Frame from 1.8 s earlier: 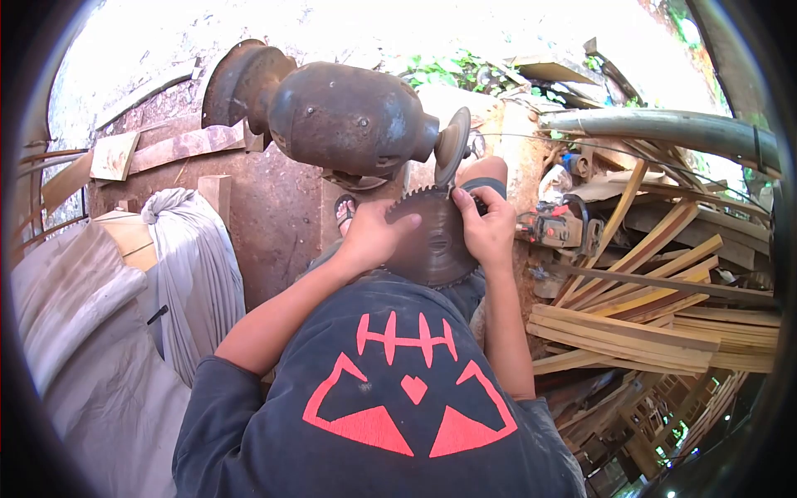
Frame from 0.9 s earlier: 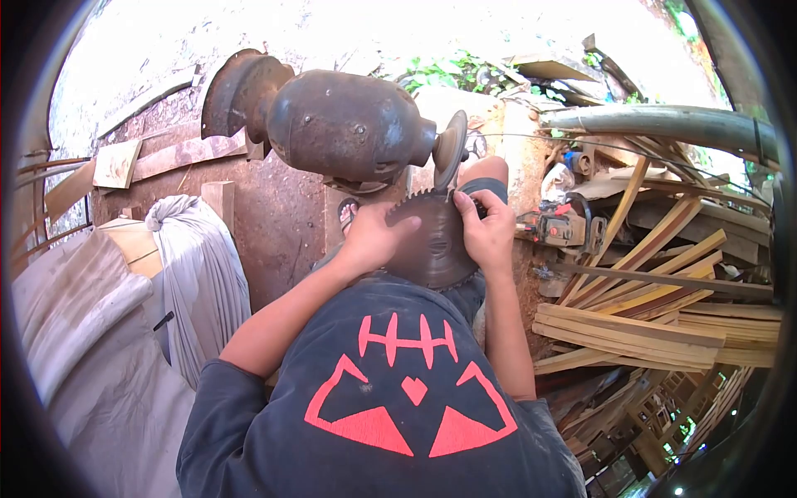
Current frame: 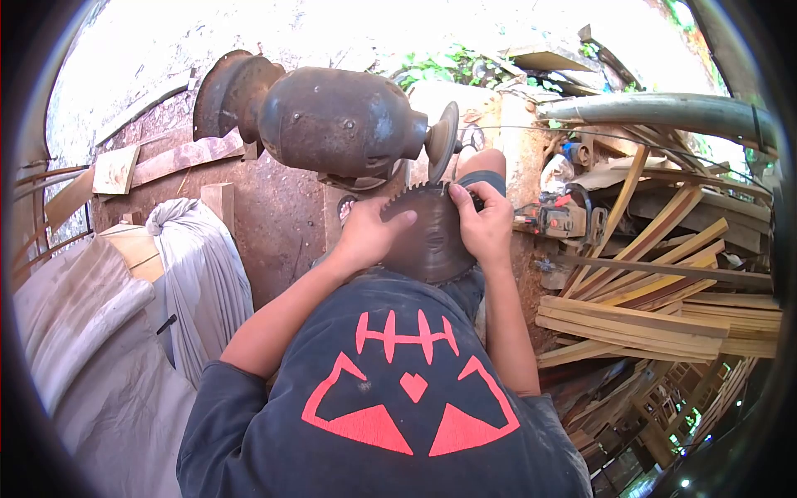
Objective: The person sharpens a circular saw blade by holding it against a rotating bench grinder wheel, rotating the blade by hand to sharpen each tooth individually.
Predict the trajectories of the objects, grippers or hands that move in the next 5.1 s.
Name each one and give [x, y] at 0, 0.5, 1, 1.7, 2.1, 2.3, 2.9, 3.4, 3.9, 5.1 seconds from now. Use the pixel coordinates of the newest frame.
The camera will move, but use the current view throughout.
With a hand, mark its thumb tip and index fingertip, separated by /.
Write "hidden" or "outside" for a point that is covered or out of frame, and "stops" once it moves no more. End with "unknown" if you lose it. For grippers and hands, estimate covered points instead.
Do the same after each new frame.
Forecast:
right hand: [452, 186]/[460, 193] [452, 187]/[462, 192] [454, 203]/[468, 204] [450, 192]/[464, 196] [452, 193]/[465, 196] unknown

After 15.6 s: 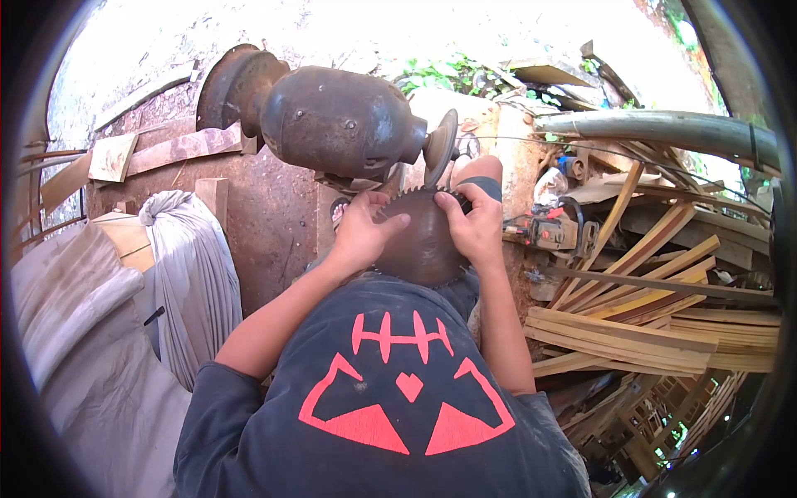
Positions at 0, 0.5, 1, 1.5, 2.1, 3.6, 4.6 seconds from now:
circular saw blade: [422, 237] [421, 237] [423, 246] [425, 237] [425, 236] [423, 238] [421, 256]
left hand: [404, 218]/[384, 201] [404, 218]/[385, 199] [404, 231]/[387, 218] [408, 218]/[385, 203] [410, 219]/[384, 201] [407, 219]/[379, 198] [412, 247]/[408, 228]
right hand: [441, 194]/[453, 195] [439, 194]/[453, 195] [441, 211]/[455, 210] [440, 201]/[456, 195] [443, 199]/[454, 199] [441, 201]/[456, 200] [441, 235]/[460, 234]

